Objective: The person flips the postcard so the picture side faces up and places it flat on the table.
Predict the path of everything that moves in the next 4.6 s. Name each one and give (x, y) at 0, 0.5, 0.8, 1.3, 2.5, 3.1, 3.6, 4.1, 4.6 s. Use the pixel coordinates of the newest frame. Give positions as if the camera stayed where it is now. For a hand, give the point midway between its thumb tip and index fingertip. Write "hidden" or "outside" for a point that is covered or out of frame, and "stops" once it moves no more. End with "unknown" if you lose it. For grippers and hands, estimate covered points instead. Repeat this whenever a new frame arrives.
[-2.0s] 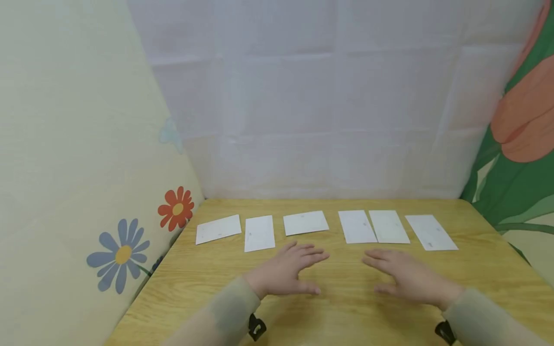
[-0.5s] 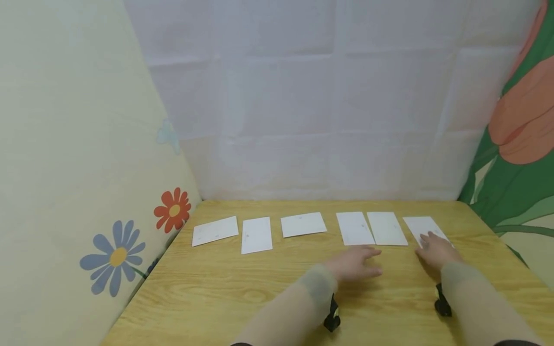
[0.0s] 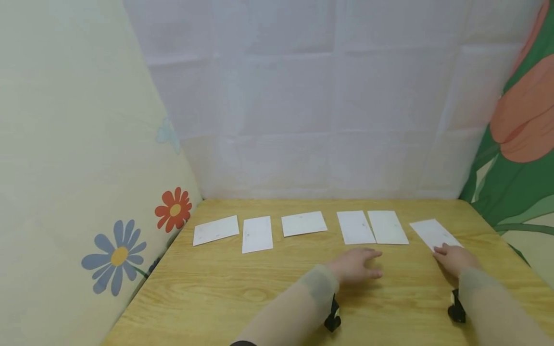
red postcard with white back: (437, 236) (440, 256) (442, 270) (409, 276) (349, 278) (332, 286) (328, 292) (329, 299) (332, 300)
left hand: (363, 260) (367, 267) (370, 270) (366, 272) (317, 277) (301, 285) (298, 292) (298, 300) (298, 301)

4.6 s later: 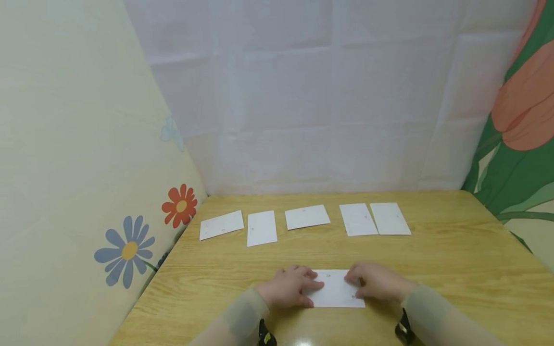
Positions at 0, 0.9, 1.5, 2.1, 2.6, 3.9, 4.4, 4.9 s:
red postcard with white back: (334, 288) (332, 288) (332, 287) (332, 288) (332, 288) (331, 274) (331, 261) (331, 265)
left hand: (302, 292) (297, 276) (295, 276) (296, 276) (296, 276) (291, 258) (291, 255) (290, 265)
right hand: (330, 286) (331, 272) (332, 272) (331, 273) (332, 274) (333, 256) (333, 251) (335, 261)

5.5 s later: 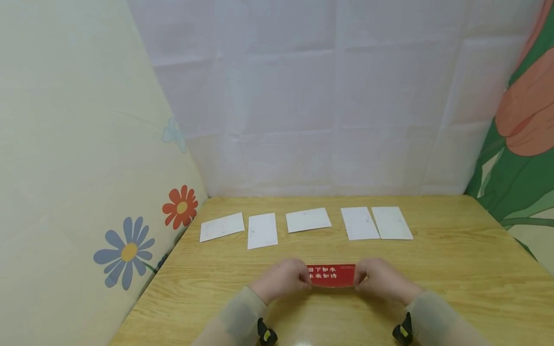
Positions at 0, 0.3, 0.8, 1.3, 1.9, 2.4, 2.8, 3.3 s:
red postcard with white back: (331, 275) (331, 279) (330, 282) (333, 282) (341, 282) (361, 279) (382, 277) (409, 273)
left hand: (292, 286) (291, 291) (292, 296) (297, 299) (285, 268) (264, 248) (257, 249) (257, 253)
right hand: (337, 284) (338, 292) (333, 297) (311, 306) (320, 311) (342, 305) (360, 302) (383, 300)

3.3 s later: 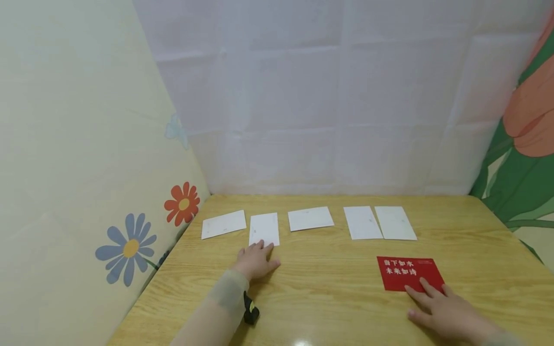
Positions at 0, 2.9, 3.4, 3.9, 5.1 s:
red postcard with white back: (412, 274) hidden hidden (455, 234) (456, 233)
white postcard with black calligraphy: (264, 231) (321, 290) (335, 294) hidden hidden
left hand: (259, 251) (286, 311) (297, 311) unknown

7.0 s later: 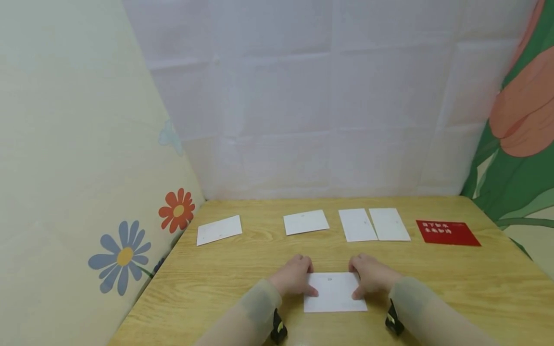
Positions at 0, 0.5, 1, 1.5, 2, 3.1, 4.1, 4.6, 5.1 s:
white postcard with black calligraphy: (334, 291) (334, 290) (334, 289) (334, 281) (332, 268) (330, 267) (330, 275) (330, 278) (331, 281)
left hand: (297, 281) (296, 279) (293, 275) (293, 266) (292, 258) (290, 267) (291, 283) (292, 289) (291, 293)
right hand: (332, 281) (330, 280) (331, 273) (333, 262) (334, 256) (336, 268) (335, 286) (337, 292) (336, 296)

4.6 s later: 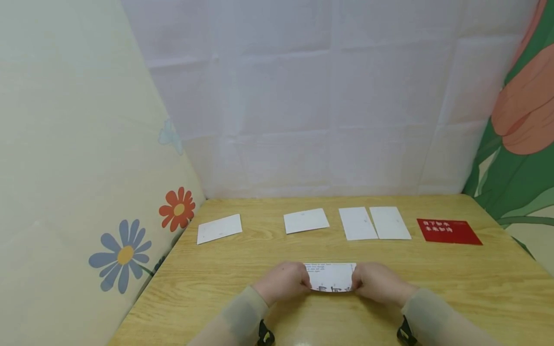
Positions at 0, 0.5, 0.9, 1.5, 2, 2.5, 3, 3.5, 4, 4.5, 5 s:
white postcard with black calligraphy: (330, 277) (330, 280) (331, 280) (330, 280) (330, 281) (331, 280) (332, 280) (353, 282) (398, 284) (429, 285) (454, 285)
left hand: (291, 288) (291, 292) (292, 293) (295, 291) (294, 291) (294, 291) (290, 289) (292, 283) (321, 268) (341, 256) (343, 249)
right hand: (337, 290) (336, 295) (334, 294) (331, 292) (325, 289) (321, 291) (323, 291) (338, 295) (376, 300) (404, 301) (427, 299)

